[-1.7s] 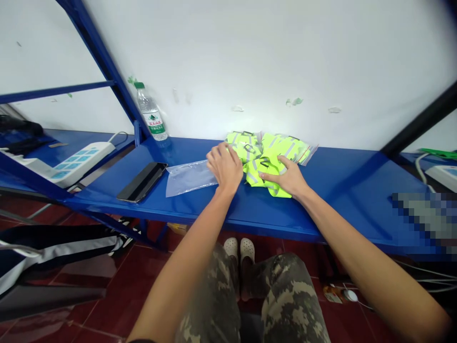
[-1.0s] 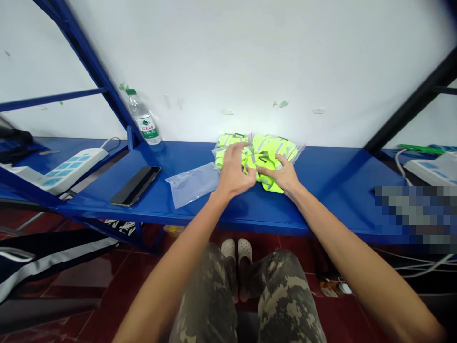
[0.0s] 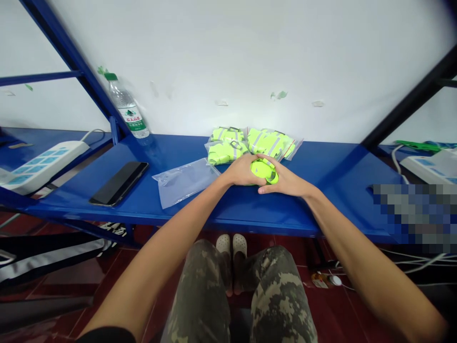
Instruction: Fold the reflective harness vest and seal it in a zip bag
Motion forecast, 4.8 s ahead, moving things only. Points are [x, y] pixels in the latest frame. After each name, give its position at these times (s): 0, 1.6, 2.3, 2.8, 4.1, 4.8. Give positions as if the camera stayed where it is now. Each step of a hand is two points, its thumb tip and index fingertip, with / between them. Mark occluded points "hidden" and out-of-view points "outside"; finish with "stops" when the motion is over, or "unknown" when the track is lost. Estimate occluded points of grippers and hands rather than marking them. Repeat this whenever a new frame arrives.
neon yellow reflective harness vest: [264, 171] [247, 178] [246, 181] [250, 182] [280, 160] [278, 161]
clear zip bag with red seal: [185, 181] [185, 181] [185, 181] [185, 181] [255, 138] [245, 143]
right hand: [257, 190]/[255, 156] [254, 182]/[236, 175] [250, 189]/[236, 175] [245, 193]/[240, 176] [269, 161]/[277, 149] [272, 163]/[275, 148]

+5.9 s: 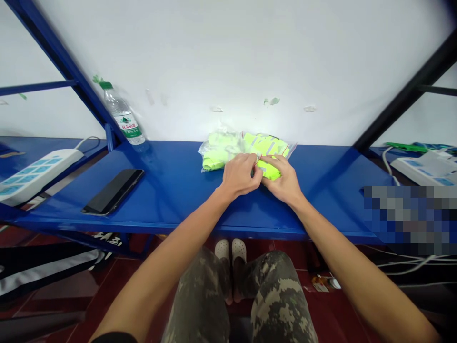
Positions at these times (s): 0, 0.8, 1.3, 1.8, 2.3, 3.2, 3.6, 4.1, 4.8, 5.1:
neon yellow reflective harness vest: [269, 170] [279, 163] [277, 165] [275, 169] [270, 168] [275, 163] [274, 163] [281, 166] [267, 163] [268, 164]
clear zip bag with red seal: [233, 146] [246, 144] [244, 143] [252, 137] [242, 144] [249, 141] [249, 140] [259, 146] [251, 146] [254, 148]
left hand: [256, 167]/[254, 169] [264, 165]/[259, 167] [266, 169]/[264, 166] [267, 168]/[263, 160] [264, 166]/[259, 164] [261, 165]/[263, 161] [264, 163]/[265, 160] [273, 177]/[276, 163] [251, 172]/[259, 162] [264, 177]/[268, 164]
right hand: [261, 176]/[259, 160] [268, 165]/[278, 151] [264, 170]/[272, 153] [277, 153]/[272, 157] [273, 152]/[262, 162] [269, 159]/[271, 158] [265, 165]/[279, 154] [274, 163]/[284, 161] [263, 167]/[265, 157] [264, 168]/[271, 160]

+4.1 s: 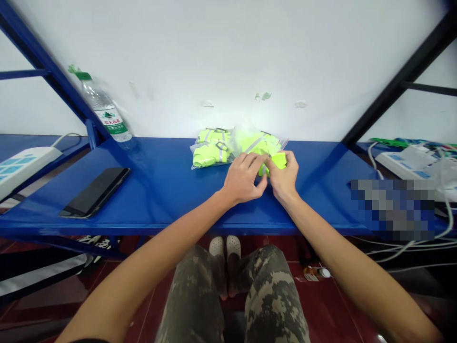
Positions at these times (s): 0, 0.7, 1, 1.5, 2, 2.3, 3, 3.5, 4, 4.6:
neon yellow reflective harness vest: [273, 162] [259, 160] [261, 160] [249, 152] [247, 149] [246, 147] [245, 150] [248, 148] [248, 147] [270, 150]
clear zip bag with red seal: [250, 141] [243, 142] [246, 144] [247, 148] [249, 147] [248, 148] [247, 150] [248, 148] [248, 147] [272, 150]
left hand: [266, 174]/[268, 159] [243, 169]/[251, 158] [256, 173]/[261, 161] [248, 163]/[247, 153] [257, 167]/[253, 151] [240, 162]/[247, 154] [236, 166]/[243, 149] [243, 153]/[243, 139] [233, 140]/[241, 131] [270, 169]/[281, 136]
right hand: [266, 160]/[276, 157] [256, 164]/[258, 154] [257, 165]/[264, 156] [260, 162]/[260, 160] [260, 164]/[268, 157] [263, 165]/[264, 163] [267, 162]/[267, 160] [253, 154]/[250, 149] [258, 155]/[249, 151] [284, 138]/[286, 139]

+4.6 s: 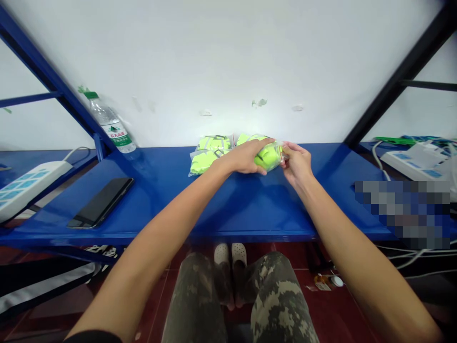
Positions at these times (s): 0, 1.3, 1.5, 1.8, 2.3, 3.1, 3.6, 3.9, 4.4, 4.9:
neon yellow reflective harness vest: [266, 155] [233, 177] [229, 179] [230, 178] [230, 177] [226, 172] [226, 174] [225, 175] [227, 174] [230, 176]
clear zip bag with red seal: [268, 155] [235, 176] [231, 178] [232, 177] stops
left hand: [267, 175]/[276, 141] [252, 146]/[240, 158] [247, 146]/[243, 160] [246, 155]/[246, 156] [250, 153]/[252, 158] [250, 154]/[252, 157] [250, 158]/[245, 161] [249, 159]/[245, 164] [248, 151]/[249, 154] [248, 162]/[247, 161]
right hand: [280, 144]/[281, 144] [248, 165]/[247, 175] [246, 170]/[250, 178] [246, 163]/[245, 166] [243, 169]/[247, 170] [243, 170]/[247, 166] [241, 176]/[243, 172] [241, 173]/[248, 172] [243, 169]/[249, 166] [246, 168]/[248, 169]

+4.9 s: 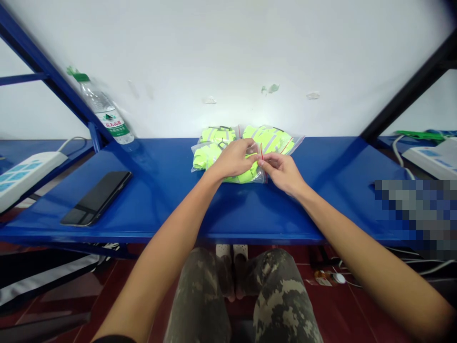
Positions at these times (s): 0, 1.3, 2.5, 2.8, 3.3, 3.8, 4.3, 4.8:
left hand: [258, 157]/[256, 156] [255, 166]/[257, 161] [261, 150]/[258, 141] [263, 151]/[260, 139] [262, 162]/[262, 141] [255, 165]/[259, 144] [255, 167]/[262, 149] [256, 168]/[261, 152]
right hand: [255, 163]/[256, 164] [253, 174]/[257, 168] [256, 169]/[260, 169] [256, 167]/[260, 168] [257, 167]/[262, 167] [254, 167]/[259, 169] [257, 168]/[258, 167] [255, 175]/[259, 167]

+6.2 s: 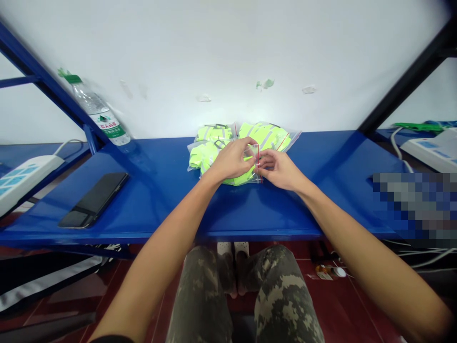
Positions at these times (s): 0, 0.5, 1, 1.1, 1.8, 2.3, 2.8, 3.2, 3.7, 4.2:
left hand: [253, 159]/[257, 147] [250, 167]/[256, 146] [254, 157]/[259, 143] [256, 156]/[259, 143] [253, 144]/[251, 128] [251, 164]/[257, 141] [254, 168]/[256, 144] [255, 166]/[254, 147] unknown
right hand: [252, 172]/[255, 160] [254, 172]/[257, 164] [251, 168]/[257, 168] [251, 167]/[258, 169] [253, 168]/[257, 168] [249, 173]/[255, 170] [249, 174]/[256, 166] [250, 172]/[258, 164] [251, 170]/[256, 163] [250, 169]/[260, 178]

